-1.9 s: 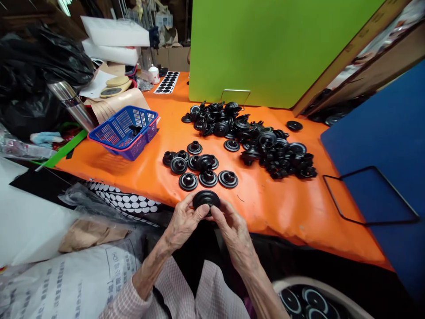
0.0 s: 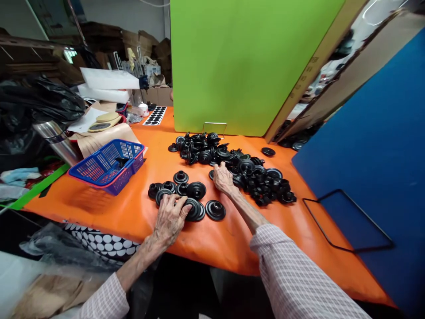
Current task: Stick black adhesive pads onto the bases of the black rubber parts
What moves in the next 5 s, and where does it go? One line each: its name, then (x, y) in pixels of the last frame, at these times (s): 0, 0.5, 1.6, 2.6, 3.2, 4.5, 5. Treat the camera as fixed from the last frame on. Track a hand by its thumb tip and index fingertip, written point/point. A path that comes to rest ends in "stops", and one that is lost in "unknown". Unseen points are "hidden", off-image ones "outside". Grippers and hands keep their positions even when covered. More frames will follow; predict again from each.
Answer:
black rubber disc: (191, 209) (210, 228) (202, 244) (204, 243) (211, 208) (214, 213) (214, 213)
black rubber disc: (215, 210) (215, 210) (215, 210) (215, 210) hidden (219, 233) (197, 242)
small black cap: hidden (224, 231) (232, 240) (207, 261) hidden hidden hidden
left hand: (188, 205)/(189, 198) (206, 228)/(207, 218) (204, 241)/(203, 233) (211, 255)/(208, 238) (216, 213)/(207, 203) (225, 231)/(225, 218) (195, 223)/(197, 229)
right hand: (215, 172)/(211, 169) (223, 231)/(216, 224) (233, 243)/(228, 232) (208, 255)/(207, 245) (226, 207)/(223, 208) (226, 237)/(227, 224) (262, 202)/(262, 200)

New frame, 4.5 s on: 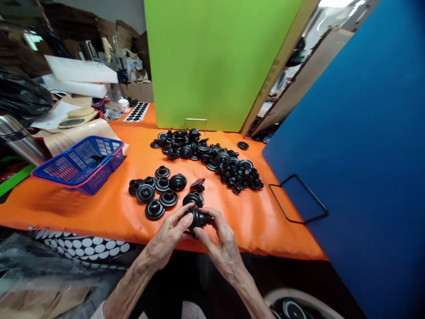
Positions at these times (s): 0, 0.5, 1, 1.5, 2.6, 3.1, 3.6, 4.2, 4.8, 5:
black rubber disc: (196, 220) (177, 231) (176, 226) (179, 229) (184, 232) (185, 217) (179, 191) stops
black rubber disc: hidden (209, 191) (209, 191) (209, 191) (209, 191) (209, 191) (209, 191) (212, 187) (174, 230) (176, 234)
small black cap: hidden (238, 191) (236, 223) (230, 229) hidden hidden hidden hidden hidden hidden
left hand: (197, 216)/(200, 206) (174, 214)/(176, 219) (174, 218)/(179, 217) (178, 225)/(182, 223) (186, 240)/(187, 225) (187, 216)/(184, 207) (183, 186)/(180, 180) (204, 215)/(206, 213) (174, 223)/(179, 226) (177, 229)/(181, 229)
right hand: (201, 223)/(203, 211) (235, 190)/(236, 188) (235, 222)/(232, 222) (232, 234)/(229, 228) (189, 239)/(186, 231) (198, 222)/(192, 213) (228, 188)/(228, 186) (218, 186)/(215, 186) (213, 221)/(210, 214) (212, 226)/(208, 222)

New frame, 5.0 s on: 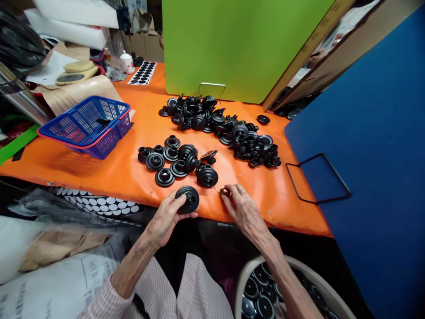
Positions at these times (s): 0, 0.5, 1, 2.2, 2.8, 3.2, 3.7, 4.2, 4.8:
black rubber disc: (187, 199) (191, 199) (196, 201) (171, 147) (169, 155) stops
black rubber disc: hidden hidden hidden (224, 131) (189, 192) (186, 197) (192, 199) (194, 201) (204, 177)
small black cap: (225, 191) (202, 204) hidden hidden hidden hidden hidden hidden hidden
small black cap: hidden hidden hidden hidden (255, 163) (242, 183) (206, 203) hidden hidden
left hand: (189, 195)/(193, 195) (197, 199)/(198, 195) (199, 207)/(199, 197) (177, 143)/(178, 143) (188, 184)/(192, 184) (187, 191)/(190, 190) (197, 198)/(199, 193) (200, 205)/(199, 195) (211, 180)/(210, 169)
right hand: (223, 196)/(219, 192) (200, 210)/(198, 199) (200, 208)/(198, 201) (231, 126)/(229, 132) (251, 163)/(250, 166) (247, 182)/(243, 184) (205, 208)/(205, 198) (205, 206)/(204, 193) (213, 178)/(208, 174)

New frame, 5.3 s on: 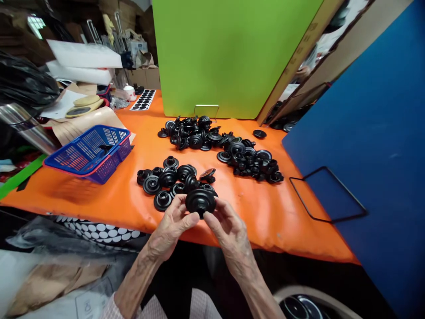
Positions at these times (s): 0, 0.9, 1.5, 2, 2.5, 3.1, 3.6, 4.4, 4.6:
black rubber disc: (201, 202) (196, 215) (219, 182) stops
black rubber disc: hidden hidden hidden (185, 141) (192, 145) (191, 136) (189, 223) (183, 225) (185, 224)
small black cap: hidden hidden hidden hidden hidden hidden (238, 170) (227, 211) (197, 232)
left hand: (199, 211)/(197, 200) (197, 227)/(196, 207) (197, 207)/(198, 198) (164, 174)/(169, 174) (198, 152)/(191, 144) (188, 129)/(190, 131) (189, 209)/(191, 214) (182, 221)/(185, 219) (187, 224)/(189, 219)
right hand: (205, 212)/(207, 198) (202, 218)/(201, 205) (221, 166)/(220, 170) (180, 143)/(180, 142) (193, 142)/(195, 145) (230, 136)/(227, 137) (239, 170)/(239, 168) (228, 210)/(226, 203) (200, 239)/(197, 226)

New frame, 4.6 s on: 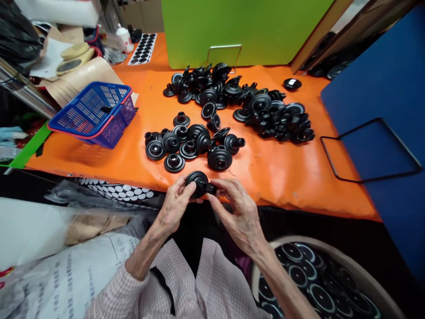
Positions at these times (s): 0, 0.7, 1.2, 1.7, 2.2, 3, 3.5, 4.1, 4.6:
black rubber disc: (197, 184) (202, 190) (197, 163) (204, 155) (208, 159) stops
black rubber disc: hidden hidden hidden hidden (218, 117) (199, 179) (202, 180) (200, 182) (199, 183)
small black cap: hidden hidden hidden hidden hidden hidden (251, 152) (214, 186) (211, 186)
left hand: (200, 182)/(201, 178) (205, 197)/(204, 185) (202, 162)/(196, 154) (194, 173)/(175, 150) (199, 163)/(177, 140) (199, 169)/(204, 168) (200, 172)/(206, 171) (207, 181)/(208, 176) (207, 186)/(206, 177)
right hand: (213, 195)/(210, 183) (203, 195)/(203, 187) (209, 170)/(216, 152) (202, 177)/(197, 159) (220, 114)/(219, 114) (264, 137)/(256, 133) (256, 155)/(250, 156) (213, 193)/(213, 182) (213, 193)/(215, 175)

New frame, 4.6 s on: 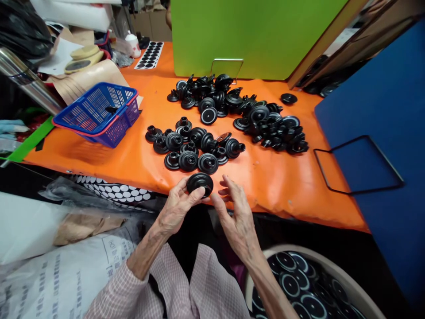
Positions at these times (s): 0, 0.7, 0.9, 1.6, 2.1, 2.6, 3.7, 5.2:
black rubber disc: (199, 185) (204, 181) (204, 182) (196, 188) (194, 189) (198, 186) (183, 127) (183, 127)
black rubber disc: hidden hidden hidden hidden hidden hidden (224, 123) (208, 170)
left hand: (207, 189)/(206, 180) (208, 191)/(206, 174) (208, 192)/(206, 179) (196, 184)/(200, 181) (206, 193)/(202, 182) (201, 193)/(200, 183) (223, 127)/(225, 124) (210, 157)/(213, 160)
right hand: (212, 196)/(214, 179) (207, 192)/(209, 181) (209, 193)/(210, 185) (215, 197)/(213, 181) (203, 202)/(201, 187) (201, 195)/(200, 191) (242, 112)/(236, 123) (275, 142)/(275, 145)

